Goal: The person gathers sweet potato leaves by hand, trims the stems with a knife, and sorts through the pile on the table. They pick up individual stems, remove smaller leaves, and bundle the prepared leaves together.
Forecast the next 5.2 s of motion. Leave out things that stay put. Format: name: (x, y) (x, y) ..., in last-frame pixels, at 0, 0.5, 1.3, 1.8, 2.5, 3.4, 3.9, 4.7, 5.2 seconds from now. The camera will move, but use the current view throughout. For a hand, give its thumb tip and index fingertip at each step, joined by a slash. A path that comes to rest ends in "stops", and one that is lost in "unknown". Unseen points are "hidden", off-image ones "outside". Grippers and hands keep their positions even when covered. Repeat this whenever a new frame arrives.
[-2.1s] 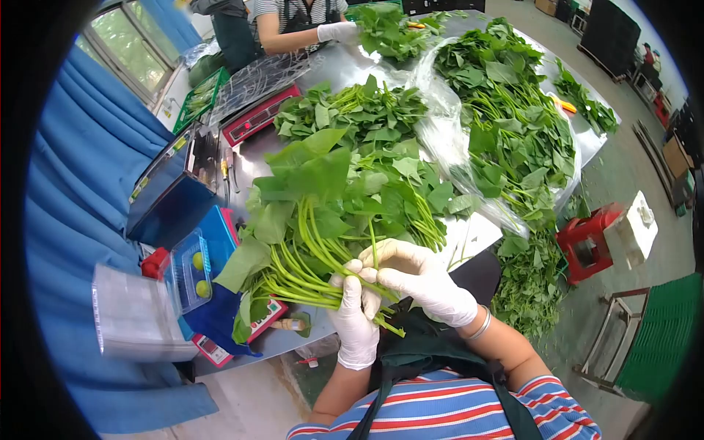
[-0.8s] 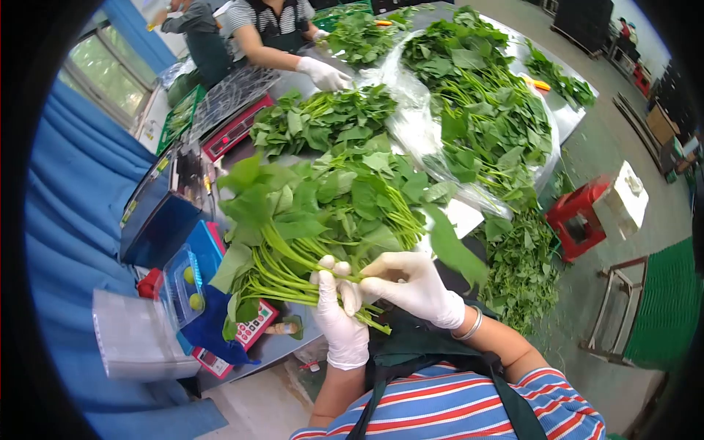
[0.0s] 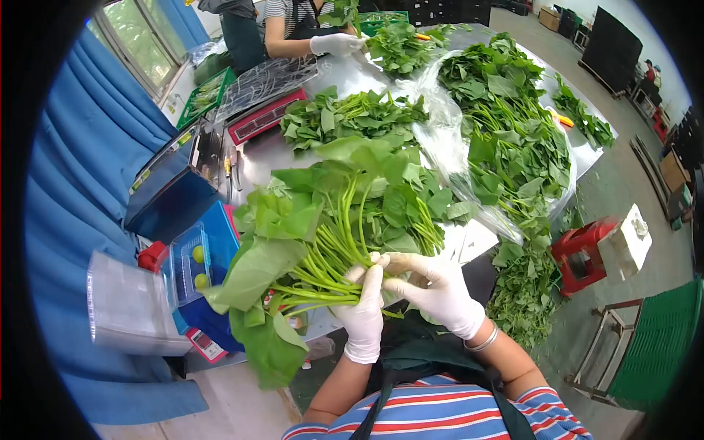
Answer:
bunch of sweet potato leaves: (299, 251) (286, 254) (303, 245) (289, 261) (247, 261) (276, 257) (273, 236) (280, 231) (261, 204)
leafy sweet potato stem: (354, 192) (429, 172) hidden hidden hidden hidden hidden hidden hidden
leafy sweet potato stem: hidden hidden hidden hidden hidden (365, 132) (309, 201) (304, 198) (290, 162)
single sweet potato leaf with stalk: hidden hidden hidden hidden hidden hidden hidden (471, 182) (536, 187)
left hand: (372, 269)/(370, 257) (330, 269)/(353, 261) (364, 265)/(376, 244) (356, 285)/(366, 278) (294, 281)/(305, 296) (322, 255)/(329, 246) (351, 254)/(348, 241) (334, 246)/(342, 234) (313, 228)/(323, 214)
right hand: (390, 287)/(389, 261) (421, 261)/(412, 252) (385, 284)/(381, 274) (390, 265)/(391, 256) (373, 248)/(375, 245) (421, 220)/(410, 210) (374, 280)/(373, 256) (384, 281)/(386, 275) (422, 289)/(412, 284)

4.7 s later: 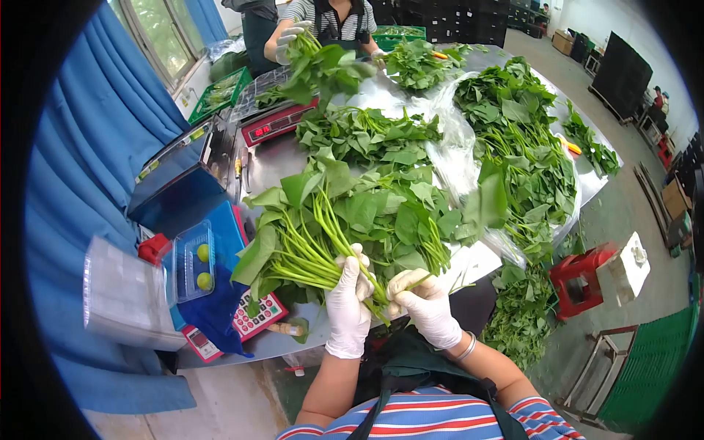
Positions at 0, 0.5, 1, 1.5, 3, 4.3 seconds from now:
bunch of sweet potato leaves: (295, 240) (280, 211) (363, 212) (361, 235) (332, 249) (250, 264)
leafy sweet potato stem: (321, 209) (313, 172) hidden hidden hidden hidden
single sweet potato leaf with stalk: (486, 207) (548, 217) hidden hidden hidden hidden
leafy sweet potato stem: hidden hidden hidden (428, 191) (476, 214) hidden
left hand: (348, 259)/(356, 247) (331, 240)/(341, 226) (364, 275)/(387, 277) (394, 275)/(420, 272) (405, 277)/(415, 277) (302, 310)/(309, 311)
right hand: (396, 297)/(397, 290) (433, 307)/(425, 302) (433, 242)/(417, 241) (415, 233)/(422, 238) (459, 277)/(455, 265) (379, 282)/(383, 276)

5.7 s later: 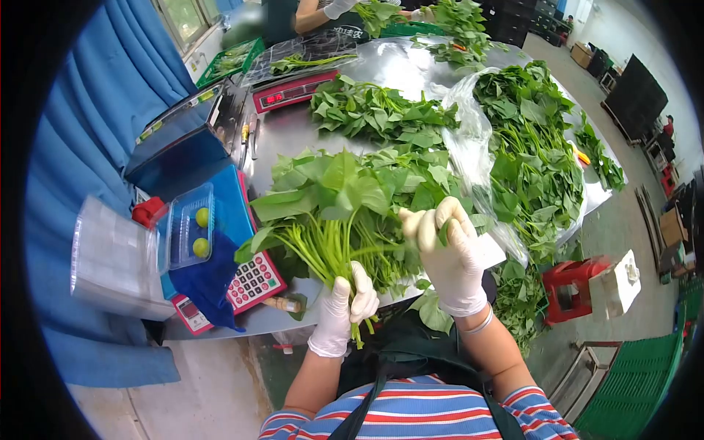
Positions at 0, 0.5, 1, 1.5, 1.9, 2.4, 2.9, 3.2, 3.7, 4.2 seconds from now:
bunch of sweet potato leaves: (324, 225) (325, 223) (302, 211) (254, 230) (268, 232) (274, 243) (273, 241) (245, 247) (235, 267) (256, 250)
small dark green leaf: (444, 233) (458, 239) (468, 244) (476, 248) stops
leafy sweet potato stem: hidden hidden hidden hidden (379, 163) (362, 180) (408, 174) (553, 252) hidden hidden
leafy sweet potato stem: hidden hidden hidden hidden hidden hidden hidden hidden (309, 198) (427, 154)
left hand: (335, 280)/(361, 290) (337, 269)/(368, 292) (313, 259)/(347, 276) (297, 260)/(310, 272) (323, 246)/(331, 243) (354, 269)/(353, 253) (335, 268)/(346, 261) (305, 277)/(317, 267) (291, 279)/(299, 275) (314, 265)/(319, 262)
right hand: (454, 225)/(440, 223) (368, 272)/(364, 248) (441, 247)/(443, 226) (379, 262)/(387, 249) (400, 253)/(401, 244) (389, 276)/(386, 261) (407, 273)/(401, 271) (443, 240)/(432, 229) (346, 268)/(352, 255) (414, 225)/(419, 218)

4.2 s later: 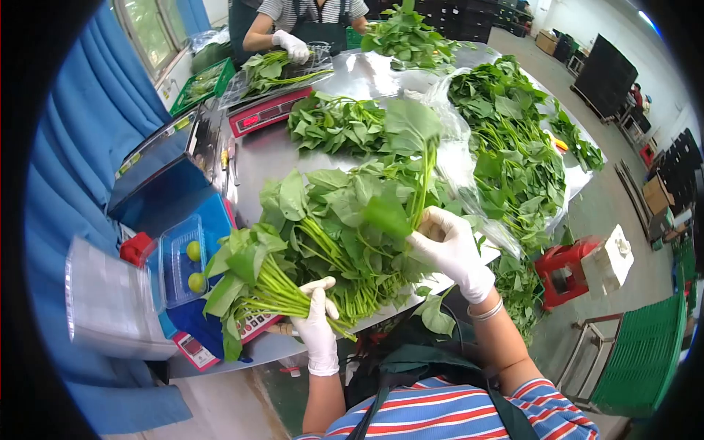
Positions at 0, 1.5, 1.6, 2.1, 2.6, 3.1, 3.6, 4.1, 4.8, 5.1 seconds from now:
bunch of sweet potato leaves: (255, 280) (285, 235) (283, 231) (289, 254) (320, 233) (319, 242) (293, 243) (295, 237) (315, 240) (313, 247)
leafy sweet potato stem: (416, 165) (327, 209) (327, 209) hidden hidden hidden hidden hidden hidden hidden
leafy sweet potato stem: hidden hidden hidden (411, 170) (359, 202) (373, 214) (329, 209) (330, 210) (357, 217) (337, 222)
left hand: (317, 288)/(320, 284) (368, 253)/(352, 237) (373, 257)/(355, 238) (365, 263)/(356, 254) (392, 272)/(381, 255) (398, 273)/(384, 257) (373, 258)/(364, 251) (367, 254)/(359, 248) (373, 282)/(384, 265) (372, 286)/(385, 274)
right hand: (412, 237)/(415, 229) (422, 265)/(414, 245) (395, 279)/(391, 261) (434, 267)/(419, 271) (420, 286)/(406, 303) (401, 310)/(405, 300) (441, 251)/(434, 255) (410, 283)/(400, 278) (416, 290)/(407, 311) (412, 293)/(405, 305)

